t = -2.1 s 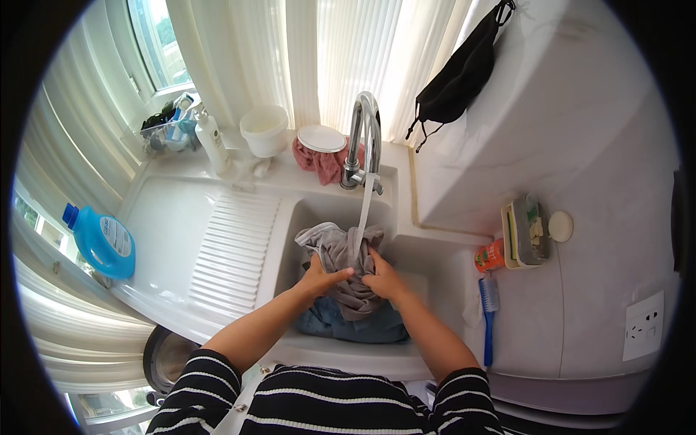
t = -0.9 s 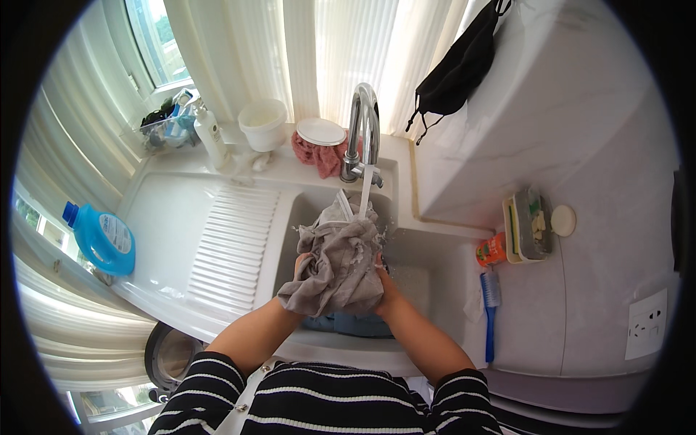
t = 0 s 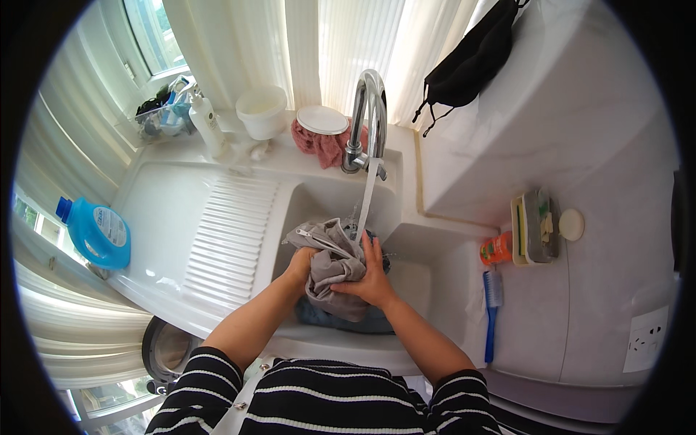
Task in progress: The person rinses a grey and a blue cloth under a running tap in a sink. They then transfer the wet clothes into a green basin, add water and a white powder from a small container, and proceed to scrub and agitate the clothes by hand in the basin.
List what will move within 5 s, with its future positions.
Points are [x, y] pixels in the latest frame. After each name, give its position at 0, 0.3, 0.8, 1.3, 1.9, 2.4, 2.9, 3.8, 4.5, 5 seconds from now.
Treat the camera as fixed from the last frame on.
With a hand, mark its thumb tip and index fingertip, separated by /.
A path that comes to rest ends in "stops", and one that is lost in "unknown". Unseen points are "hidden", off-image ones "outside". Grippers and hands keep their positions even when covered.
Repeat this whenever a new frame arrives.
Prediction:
grey cloth: [332, 266] [345, 262] [329, 273] [333, 285] [340, 317] [340, 317] [340, 317] [339, 293] [312, 276] [328, 311]
blue cloth: [346, 316] [346, 316] [360, 309] [378, 257] [337, 268] [349, 255] [340, 260] [398, 310] [325, 232] [353, 290]
left hand: [328, 254]/[338, 253] [332, 245]/[311, 238] [337, 289]/[318, 246] [312, 292]/[309, 277] [328, 243]/[342, 248] [343, 237]/[364, 238] [334, 252]/[338, 251] [343, 297]/[338, 270] [313, 288]/[303, 279] [317, 302]/[308, 292]
right hand: [338, 282]/[363, 237] [350, 269]/[362, 239] [346, 290]/[359, 264] [389, 234]/[386, 223] [347, 273]/[343, 271] [358, 256]/[362, 228] [345, 255]/[361, 230] [382, 304]/[384, 287] [332, 252]/[337, 234] [336, 289]/[328, 266]

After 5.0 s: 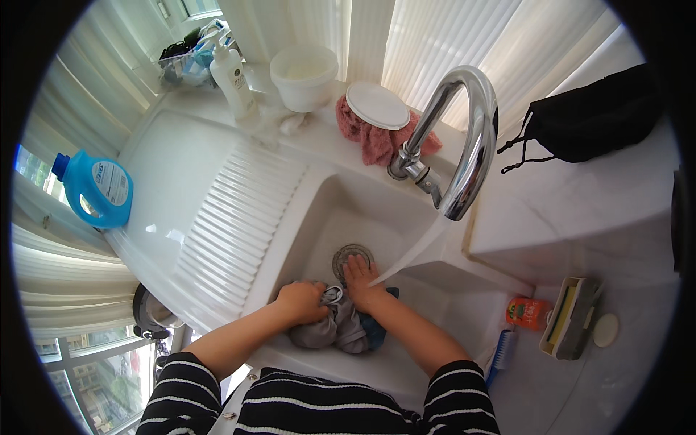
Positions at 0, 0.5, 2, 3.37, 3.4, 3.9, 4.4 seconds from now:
grey cloth: [332, 323] [337, 321] [324, 278] [324, 278] [324, 278] [324, 278] hidden
green plastic basin: hidden hidden [191, 384] [210, 358] [207, 362] [125, 408] [266, 407]
left hand: [323, 309]/[316, 295] [330, 307]/[323, 291] [263, 355]/[262, 343] [219, 379]/[227, 382] [216, 382]/[225, 381] [153, 405]/[158, 389] [217, 325]/[235, 320]
right hand: [347, 291]/[345, 264] [356, 293]/[353, 263] [343, 325]/[352, 311] [260, 364]/[264, 362] [259, 369]/[264, 366] [218, 409]/[221, 399] [418, 357]/[406, 346]

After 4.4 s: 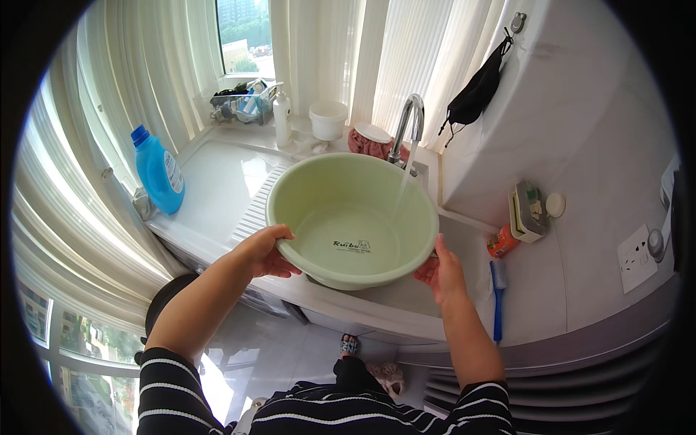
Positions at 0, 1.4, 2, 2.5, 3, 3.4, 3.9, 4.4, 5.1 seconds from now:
grey cloth: hidden [467, 202] [356, 207] [362, 246] [362, 246] [362, 246] [362, 246] [359, 249] [368, 228]
blue cloth: hidden [495, 243] [396, 232] [403, 260] [403, 260] [403, 260] [395, 252] [403, 215] [399, 241]
green plastic basin: [352, 221] [362, 193] [375, 219] [379, 236] [379, 243] stops
left hand: [290, 235]/[297, 246] [308, 200]/[310, 204] [321, 237]/[324, 238] [324, 251]/[328, 254] [320, 254]/[322, 255] [323, 260]/[312, 265] [321, 262]/[308, 267] [360, 255]/[361, 228] [362, 252]/[351, 235]
right hand: [431, 244]/[421, 247] [502, 209]/[503, 196] [382, 211]/[387, 192] [440, 249]/[450, 246] [434, 272]/[432, 270] [432, 274]/[431, 273] [390, 278]/[391, 235] [404, 179]/[409, 183] [395, 255]/[390, 245]

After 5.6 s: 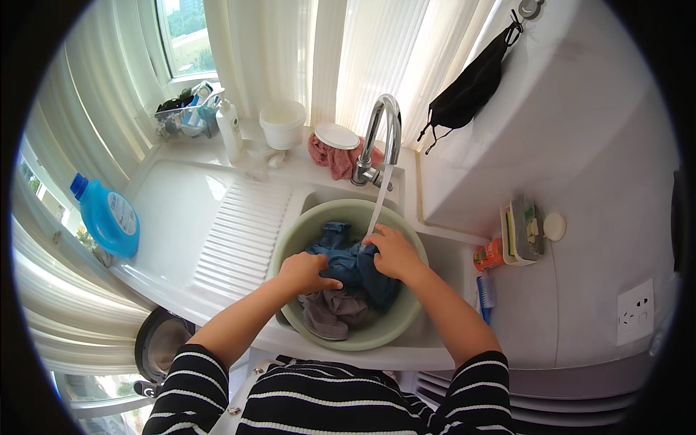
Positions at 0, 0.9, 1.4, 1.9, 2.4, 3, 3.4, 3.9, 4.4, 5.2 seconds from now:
grey cloth: [332, 308] [332, 308] [332, 308] [332, 308] [332, 308] [332, 308] [332, 308] [332, 308] [334, 299] [332, 290]
blue cloth: [355, 264] [370, 275] [370, 275] [370, 275] [370, 275] [370, 275] [370, 275] [370, 275] [355, 262] [374, 261]
left hand: [333, 290]/[320, 271] [346, 202]/[351, 202] [383, 232]/[388, 239] [368, 217]/[384, 223] [400, 240]/[398, 245] [385, 256]/[384, 255] [368, 226]/[375, 229] [347, 236]/[351, 236] [333, 302]/[340, 263] [343, 280]/[342, 248]
right hand: [378, 255]/[369, 242] [377, 203]/[362, 215] [336, 188]/[337, 208] [362, 228]/[362, 231] [360, 243]/[368, 245] [351, 242]/[357, 234] [361, 243]/[365, 224] [364, 242]/[365, 236] [360, 278]/[367, 256] [384, 190]/[382, 187]

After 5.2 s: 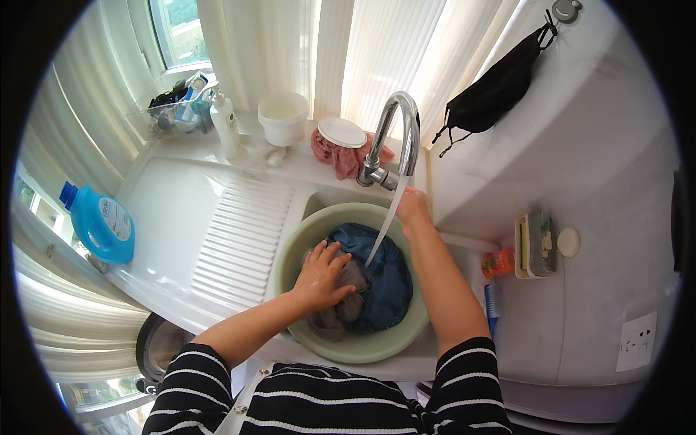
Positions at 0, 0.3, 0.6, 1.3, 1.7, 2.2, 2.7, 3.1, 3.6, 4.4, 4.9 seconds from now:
green plastic basin: [355, 283] [355, 283] [355, 283] [354, 287] [355, 285] [353, 287] [356, 297] [371, 307] [376, 288] [331, 312] [337, 296]
small white powder tub: [283, 117] [283, 117] [283, 117] [277, 122] [291, 189] [296, 204] [227, 255] [286, 292] [310, 261] [303, 263] [296, 291]
left hand: [349, 289]/[348, 255] [346, 250]/[343, 229] [307, 181]/[303, 178] [272, 126]/[274, 137] [273, 209]/[276, 216] [269, 221]/[272, 225] [194, 249]/[210, 261] [219, 312]/[245, 325] [270, 307]/[291, 306] [263, 290]/[271, 287] [262, 306]/[267, 292]
right hand: [394, 192]/[391, 188] [388, 191]/[388, 186] [406, 246]/[415, 228] [415, 301]/[416, 297] [411, 314]/[411, 310] [419, 314]/[416, 310] [452, 309]/[449, 295] [455, 292]/[451, 278] [451, 280]/[439, 271] [403, 316]/[395, 311] [399, 305]/[395, 295]

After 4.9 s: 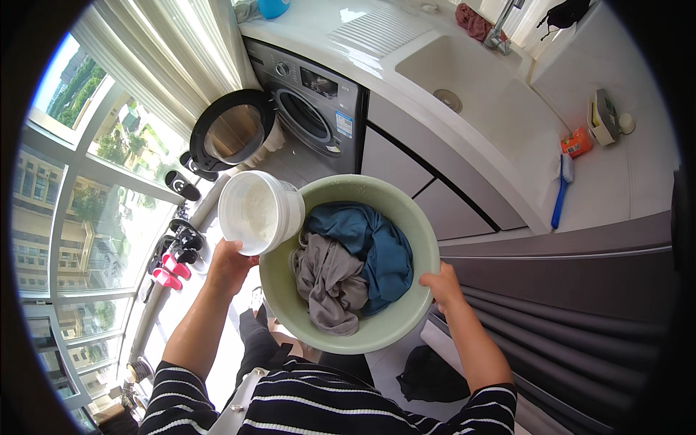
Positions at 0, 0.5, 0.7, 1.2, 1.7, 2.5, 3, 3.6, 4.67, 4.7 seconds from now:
green plastic basin: [349, 264] [345, 269] [340, 273] [334, 294] [332, 279] [353, 288] [328, 273] [339, 257] [328, 259] [328, 259]
small white powder tub: [261, 213] [269, 221] [261, 230] [250, 264] [249, 249] [283, 269] [287, 263] [312, 248] [280, 240] [280, 240]
left hand: [238, 241]/[250, 231] [246, 249]/[258, 235] [240, 259]/[250, 244] [228, 290]/[240, 284] [237, 278]/[244, 274] [274, 292]/[279, 282] [281, 275]/[282, 270] [303, 256]/[305, 256] [281, 245]/[285, 246] [282, 245]/[286, 247]
right hand: [422, 279]/[419, 266] [412, 278]/[410, 269] [408, 279]/[406, 270] [402, 301]/[401, 295] [398, 280]/[395, 273] [406, 279]/[404, 273] [358, 264]/[361, 259] [368, 252]/[374, 253] [353, 217]/[355, 210] [355, 215]/[357, 209]

